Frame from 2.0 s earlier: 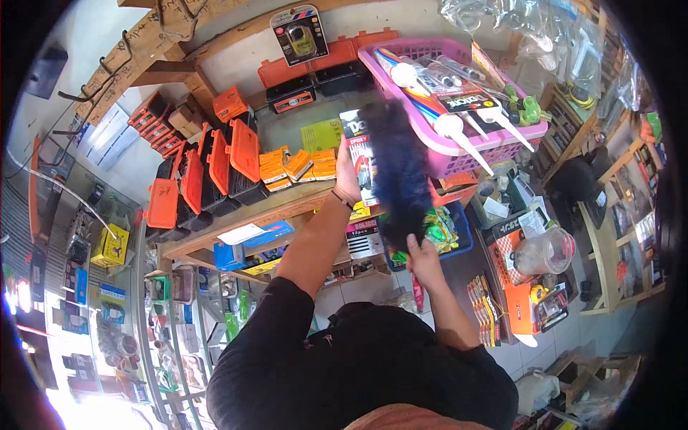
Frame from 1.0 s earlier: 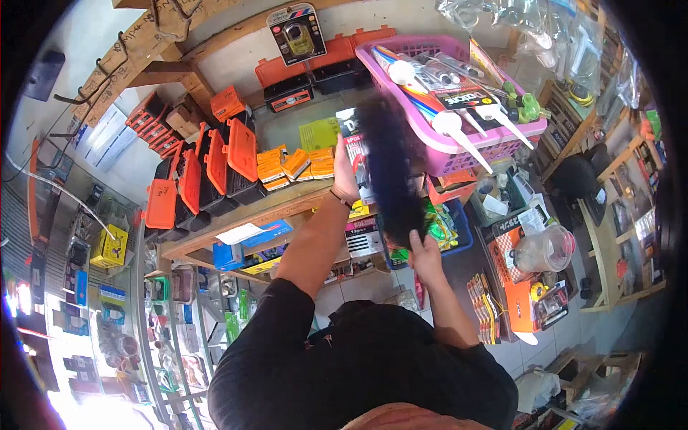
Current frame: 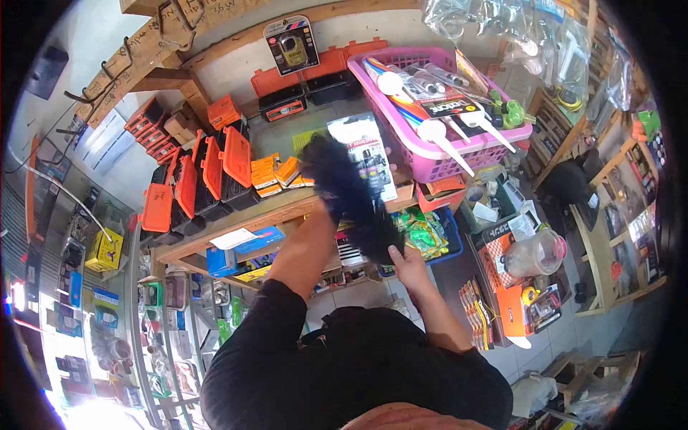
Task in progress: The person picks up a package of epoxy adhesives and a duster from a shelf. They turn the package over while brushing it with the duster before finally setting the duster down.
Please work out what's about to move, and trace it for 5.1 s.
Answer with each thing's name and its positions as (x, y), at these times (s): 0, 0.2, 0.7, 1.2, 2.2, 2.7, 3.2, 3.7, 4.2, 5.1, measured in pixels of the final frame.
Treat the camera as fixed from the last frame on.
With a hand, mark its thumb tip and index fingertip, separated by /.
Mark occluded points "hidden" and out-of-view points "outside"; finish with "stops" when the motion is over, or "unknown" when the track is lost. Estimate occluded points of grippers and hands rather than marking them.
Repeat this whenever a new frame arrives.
dark feather duster with pink handle: (353, 200) (382, 187) (397, 186) (395, 185) (367, 197) (364, 193) (388, 186) (399, 184) (386, 183) (390, 184)
left hand: (336, 144)/(376, 142) (331, 142)/(366, 138) (328, 142)/(365, 137) (330, 140)/(368, 136) (331, 141)/(380, 140) (335, 142)/(371, 139) (327, 144)/(361, 138) (333, 146)/(362, 142) (329, 144)/(361, 140) (330, 144)/(369, 140)
right hand: (390, 246)/(390, 257) (400, 239)/(394, 252) (400, 237)/(397, 250) (402, 234)/(399, 251) (396, 242)/(397, 256) (390, 239)/(391, 253) (397, 238)/(395, 253) (400, 238)/(401, 251) stops

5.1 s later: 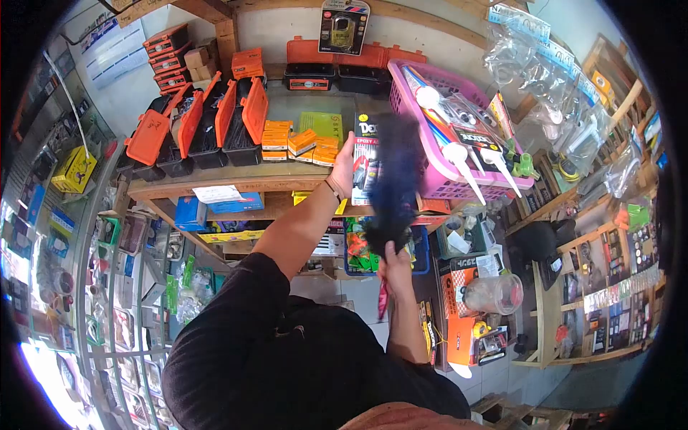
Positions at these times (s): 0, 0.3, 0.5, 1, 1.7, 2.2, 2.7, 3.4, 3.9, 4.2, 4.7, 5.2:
dark feather duster with pink handle: (394, 188) (377, 193) (398, 188) (373, 189) (388, 191) (399, 187) (383, 189) (369, 198) (400, 196) (382, 200) (405, 195) (408, 194)
left hand: (353, 131)/(391, 141) (351, 134)/(385, 140) (353, 133)/(383, 140) (362, 132)/(390, 142) (349, 129)/(381, 137) (352, 135)/(381, 143) (354, 130)/(394, 141) (356, 132)/(396, 142) (342, 133)/(373, 139) (349, 134)/(386, 139) (355, 138)/(390, 144) (349, 132)/(384, 141)

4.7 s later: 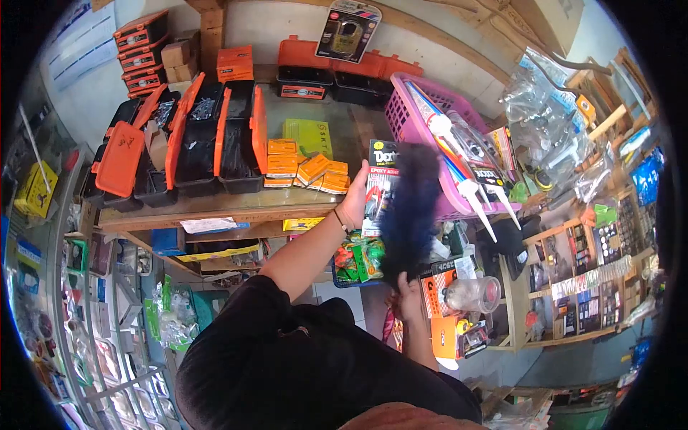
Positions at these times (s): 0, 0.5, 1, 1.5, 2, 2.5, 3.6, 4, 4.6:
dark feather duster with pink handle: (410, 220) (415, 220) (405, 224) (372, 230) (371, 230) (403, 221) (410, 221) (381, 225) (384, 227)
left hand: (365, 163)/(399, 170) (363, 159)/(398, 171) (359, 161)/(395, 170) (363, 163)/(402, 174) (376, 169)/(411, 182) (360, 160)/(398, 167) (366, 159)/(401, 170) (374, 161)/(410, 179) (367, 159)/(409, 175)
right hand: (403, 270)/(396, 280) (409, 269)/(405, 283) (402, 275)/(397, 288) (388, 279)/(383, 291) (388, 280)/(384, 291) (396, 272)/(390, 282) (399, 273)/(394, 285) (394, 275)/(389, 283) (395, 277)/(391, 285)

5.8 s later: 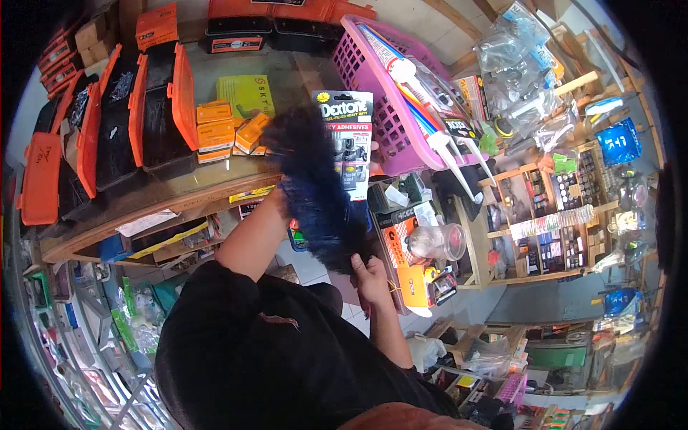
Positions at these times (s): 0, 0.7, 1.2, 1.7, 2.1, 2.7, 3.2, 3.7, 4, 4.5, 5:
dark feather duster with pink handle: (319, 199) (372, 184) (336, 193) (338, 192) (355, 186) (377, 175) (329, 191) (327, 192) (319, 196) (339, 187) (362, 177)
left hand: (325, 119)/(367, 129) (303, 119)/(348, 124) (314, 120)/(368, 133) (318, 120)/(367, 133) (309, 118)/(358, 124) (306, 116)/(358, 123) (315, 124)/(361, 135) (320, 125)/(364, 130) (314, 124)/(363, 129) (314, 119)/(367, 130) (304, 115)/(358, 124)
right hand: (353, 253)/(354, 269) (366, 247)/(358, 260) (361, 250)/(358, 267) (356, 251)/(353, 266) (366, 245)/(361, 261) (381, 234)/(371, 247) (357, 245)/(357, 260) (360, 244)/(363, 261) (357, 248)/(358, 260) (360, 242)/(365, 260) (369, 234)/(364, 251)

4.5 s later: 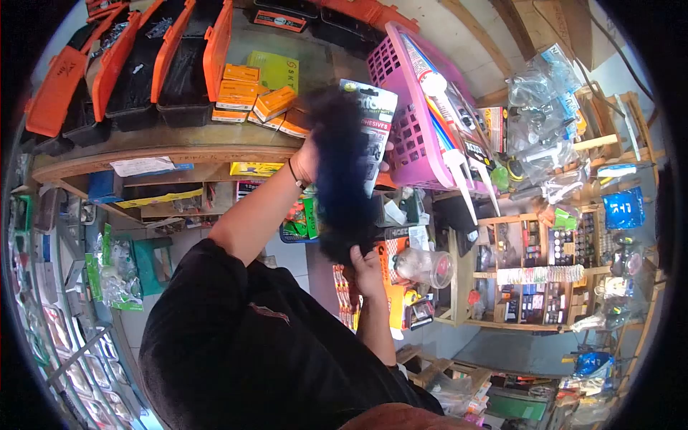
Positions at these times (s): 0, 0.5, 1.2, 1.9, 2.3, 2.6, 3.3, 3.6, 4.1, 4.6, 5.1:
Dextone epoxy adhesive package: (360, 137) (360, 138) (378, 134) (357, 134) (372, 135) (367, 135) (354, 132) (355, 132) (370, 138) stops
dark feather duster with pink handle: (344, 183) (370, 179) (322, 177) (364, 167) (315, 178) (317, 175) (366, 164) (369, 164) (347, 164) (323, 162) (328, 164)
left hand: (338, 105)/(387, 130) (329, 100)/(379, 122) (366, 101)/(401, 122) (337, 97)/(377, 113) (357, 103)/(393, 127) (355, 105)/(388, 124) (351, 96)/(371, 107) (347, 98)/(372, 111) (366, 106)/(390, 123) (364, 110)/(385, 127) (357, 106)/(382, 126)
right hand: (352, 242)/(353, 262) (362, 237)/(354, 253) (358, 230)/(353, 247) (360, 225)/(353, 241) (347, 230)/(344, 241) (351, 226)/(346, 244) (355, 220)/(346, 235) (363, 217)/(354, 236) (354, 221)/(347, 234) (343, 223)/(337, 236) (348, 222)/(339, 226)

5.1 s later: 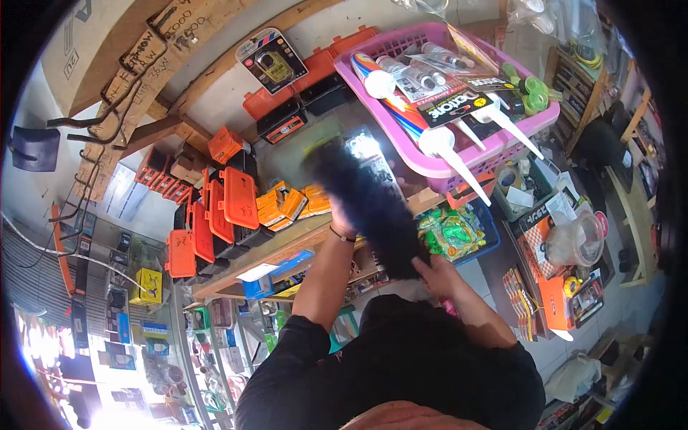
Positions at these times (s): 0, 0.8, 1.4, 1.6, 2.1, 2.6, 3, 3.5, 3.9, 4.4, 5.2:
Dextone epoxy adhesive package: (369, 177) (374, 211) (356, 274) (351, 282) (313, 298) (297, 291) (292, 295) (287, 290) (289, 295) (282, 295) (279, 298)
dark feather duster with pink handle: (374, 213) (440, 238) (404, 311) (387, 317) (358, 299) (334, 307) (343, 282) (338, 302) (346, 281) (346, 275) (338, 283)
left hand: (336, 167)/(378, 159) (340, 190)/(380, 188) (336, 267)/(334, 264) (333, 280)/(331, 278) (296, 283)/(319, 267) (279, 302)/(302, 281) (271, 293)/(292, 273) (263, 291)/(293, 270) (265, 295)/(286, 272) (259, 294)/(280, 270) (258, 298)/(277, 274)
right hand: (416, 253)/(418, 258) (460, 288)/(454, 301) (418, 337)/(417, 353) (399, 344)/(399, 352) (382, 340)/(391, 345) (364, 342)/(382, 352) (365, 332)/(376, 348) (370, 334)/(381, 349) (367, 332)/(378, 348) (369, 327)/(383, 342) (360, 329)/(374, 343)

